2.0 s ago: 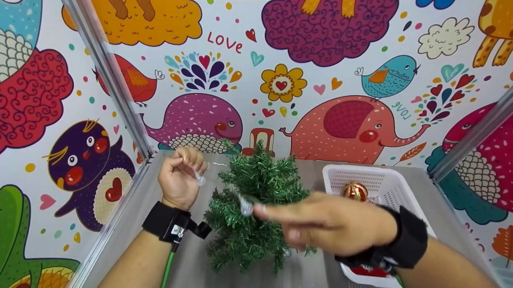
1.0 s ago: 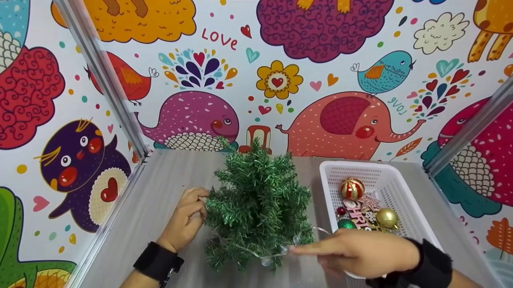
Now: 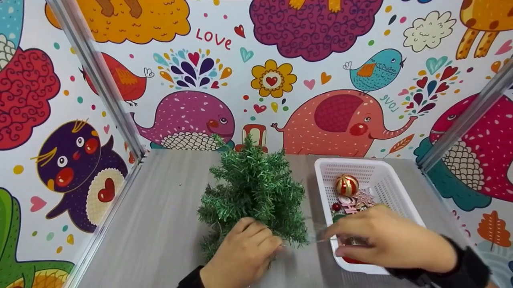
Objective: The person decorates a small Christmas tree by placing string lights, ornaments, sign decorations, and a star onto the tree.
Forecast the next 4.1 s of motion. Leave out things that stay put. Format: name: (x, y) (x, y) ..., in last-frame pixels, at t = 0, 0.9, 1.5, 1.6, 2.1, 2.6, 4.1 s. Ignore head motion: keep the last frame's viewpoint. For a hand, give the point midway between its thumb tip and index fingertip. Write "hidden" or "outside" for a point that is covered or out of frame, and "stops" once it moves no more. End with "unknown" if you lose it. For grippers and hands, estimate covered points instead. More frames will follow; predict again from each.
clear string lights: (309, 239) (314, 203) (308, 206) (303, 204) (294, 224) (268, 248) (264, 249)
left hand: (281, 250) (271, 254) (274, 248) (274, 247) (239, 212) (219, 135) (212, 173)
right hand: (330, 247) (354, 155) (335, 144) (328, 140) (298, 135) (276, 133) (267, 150)

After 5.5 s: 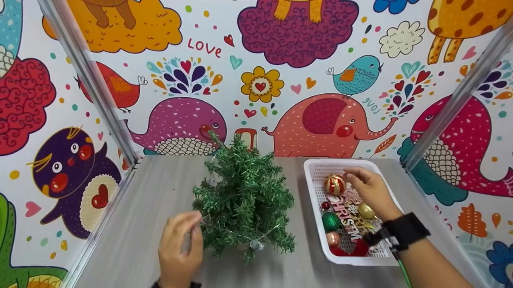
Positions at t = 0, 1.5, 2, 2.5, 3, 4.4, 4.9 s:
red and gold striped bauble: (334, 185) (333, 176) (305, 228) (300, 245) (308, 250) (297, 276) (285, 255)
left hand: (197, 222) (209, 239) (266, 267) (284, 272) (281, 268) (284, 258) (280, 230)
right hand: (343, 178) (324, 175) (299, 226) (299, 237) (307, 243) (290, 250) (284, 229)

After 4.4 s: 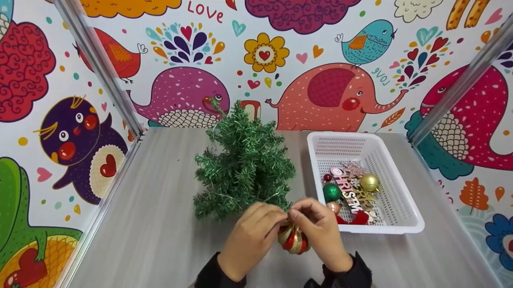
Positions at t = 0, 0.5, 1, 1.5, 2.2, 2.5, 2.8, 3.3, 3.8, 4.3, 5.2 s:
red and gold striped bauble: (295, 238) (286, 219) (280, 226) (281, 225) (274, 223) stops
small dark red bauble: (327, 178) (327, 178) (327, 178) (327, 178) (327, 178) (327, 178) (327, 176) (332, 170) (312, 197) (286, 230) (235, 231)
left hand: (284, 223) (281, 197) (279, 204) (280, 204) (283, 203) (274, 210) (257, 211) (256, 212) (288, 226) (272, 236) (238, 227)
right hand: (290, 216) (285, 197) (277, 208) (278, 208) (330, 157) (326, 175) (323, 185) (326, 178) (302, 203) (279, 234) (240, 227)

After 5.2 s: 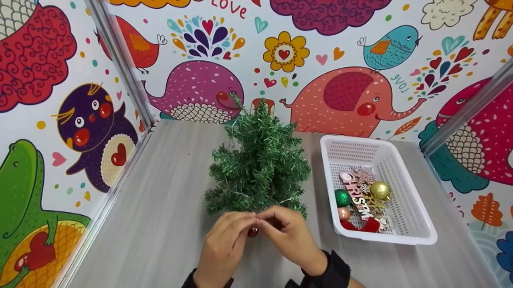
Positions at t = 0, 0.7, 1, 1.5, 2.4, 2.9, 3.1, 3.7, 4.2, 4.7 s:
small dark red bauble: (253, 231) (247, 220) stops
gold bauble: (379, 190) (379, 190) (379, 190) (379, 190) hidden hidden (372, 188) (376, 174) (342, 185) (303, 220)
left hand: (254, 226) (245, 214) (245, 209) (246, 212) (243, 211) (236, 212) (236, 212) (240, 214) (264, 223) (296, 238)
right hand: (254, 227) (253, 212) (253, 212) (251, 218) (353, 165) (370, 182) (366, 189) (369, 175) (328, 185) (292, 219)

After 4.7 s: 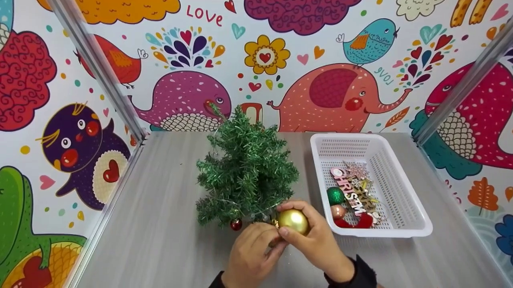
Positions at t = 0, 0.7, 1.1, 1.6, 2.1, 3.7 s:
gold bauble: (293, 222) (296, 223) (294, 229) (278, 240) (273, 234) (250, 225)
left hand: (285, 242) (277, 245) (271, 233) (264, 220) (257, 208) (210, 205)
right hand: (281, 223) (283, 222) (279, 229) (267, 227) (263, 207) (287, 195)

